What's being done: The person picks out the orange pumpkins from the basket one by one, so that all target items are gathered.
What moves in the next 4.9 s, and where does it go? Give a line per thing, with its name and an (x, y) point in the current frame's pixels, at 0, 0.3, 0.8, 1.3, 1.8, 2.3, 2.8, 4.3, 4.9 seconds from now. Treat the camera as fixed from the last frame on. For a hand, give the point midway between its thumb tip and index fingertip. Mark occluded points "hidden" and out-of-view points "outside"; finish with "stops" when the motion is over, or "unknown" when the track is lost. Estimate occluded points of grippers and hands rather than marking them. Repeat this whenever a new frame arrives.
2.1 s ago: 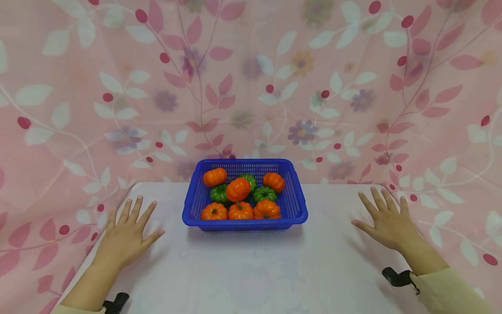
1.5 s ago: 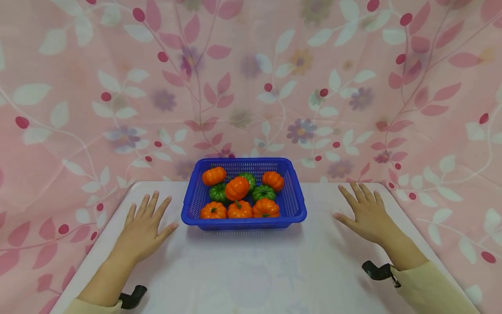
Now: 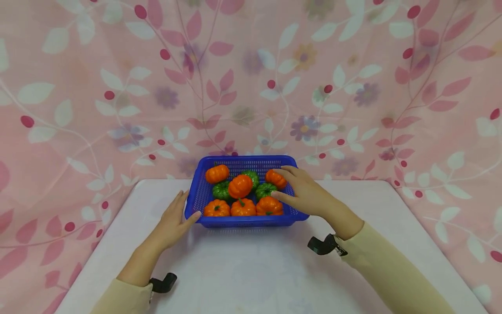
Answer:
small orange pumpkin: (240, 186) (240, 186) (240, 186) (240, 186) (240, 186) (240, 187) (238, 188) (317, 175) (330, 184)
right hand: (271, 183) (258, 177) (244, 168) (242, 169) (239, 177) (238, 182) (237, 184) (321, 171) (333, 182)

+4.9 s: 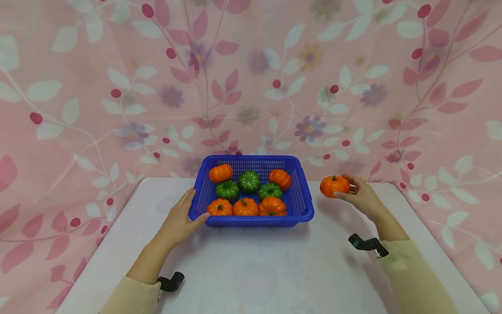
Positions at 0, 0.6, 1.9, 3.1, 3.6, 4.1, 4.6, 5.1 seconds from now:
small orange pumpkin: (334, 186) (327, 188) stops
right hand: (338, 184) (330, 187) (328, 191) (329, 169) (300, 160) (265, 156) (236, 157) (224, 159)

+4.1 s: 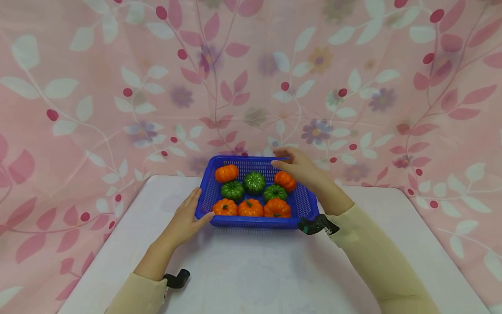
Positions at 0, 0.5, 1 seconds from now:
right hand: (271, 157) (242, 158) (230, 159)

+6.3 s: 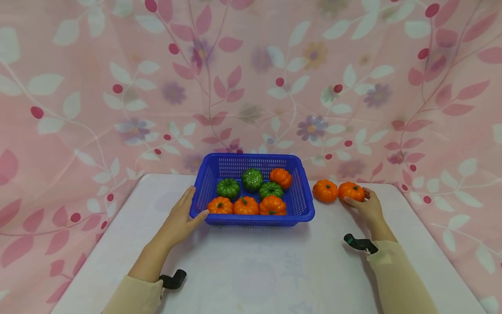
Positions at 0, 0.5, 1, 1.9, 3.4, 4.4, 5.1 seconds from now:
small orange pumpkin: (281, 179) (281, 179) (281, 179) (281, 179) (278, 179) (275, 177) (286, 166)
right hand: (355, 192) (356, 193) (358, 193) (336, 176) (276, 171) (272, 174) (287, 162)

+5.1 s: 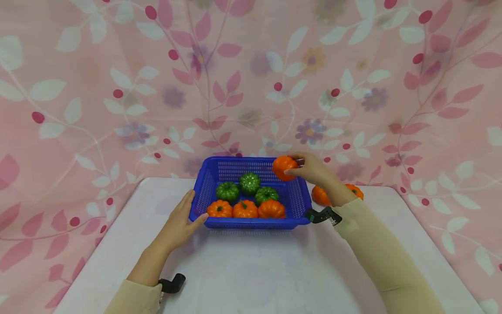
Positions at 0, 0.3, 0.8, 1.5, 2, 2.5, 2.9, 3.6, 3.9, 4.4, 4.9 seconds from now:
small orange pumpkin: (285, 168) (310, 172) (356, 179) (381, 197) (380, 200) (380, 203) (379, 203) (376, 197) stops
right hand: (285, 165) (311, 169) (357, 176) (382, 195) (379, 199) (382, 198) (383, 198) (378, 195) (378, 195) (390, 192) (366, 179)

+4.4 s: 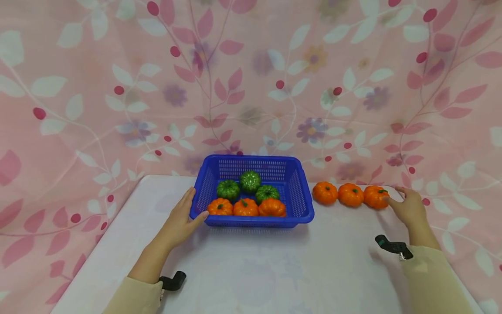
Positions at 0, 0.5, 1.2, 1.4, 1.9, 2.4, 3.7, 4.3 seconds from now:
small orange pumpkin: (272, 208) (272, 208) (272, 208) (272, 208) (272, 208) (271, 207) (312, 185) (331, 206)
right hand: (391, 192) (367, 178) (296, 187) (283, 192) (270, 201) (267, 204) (317, 177) (337, 198)

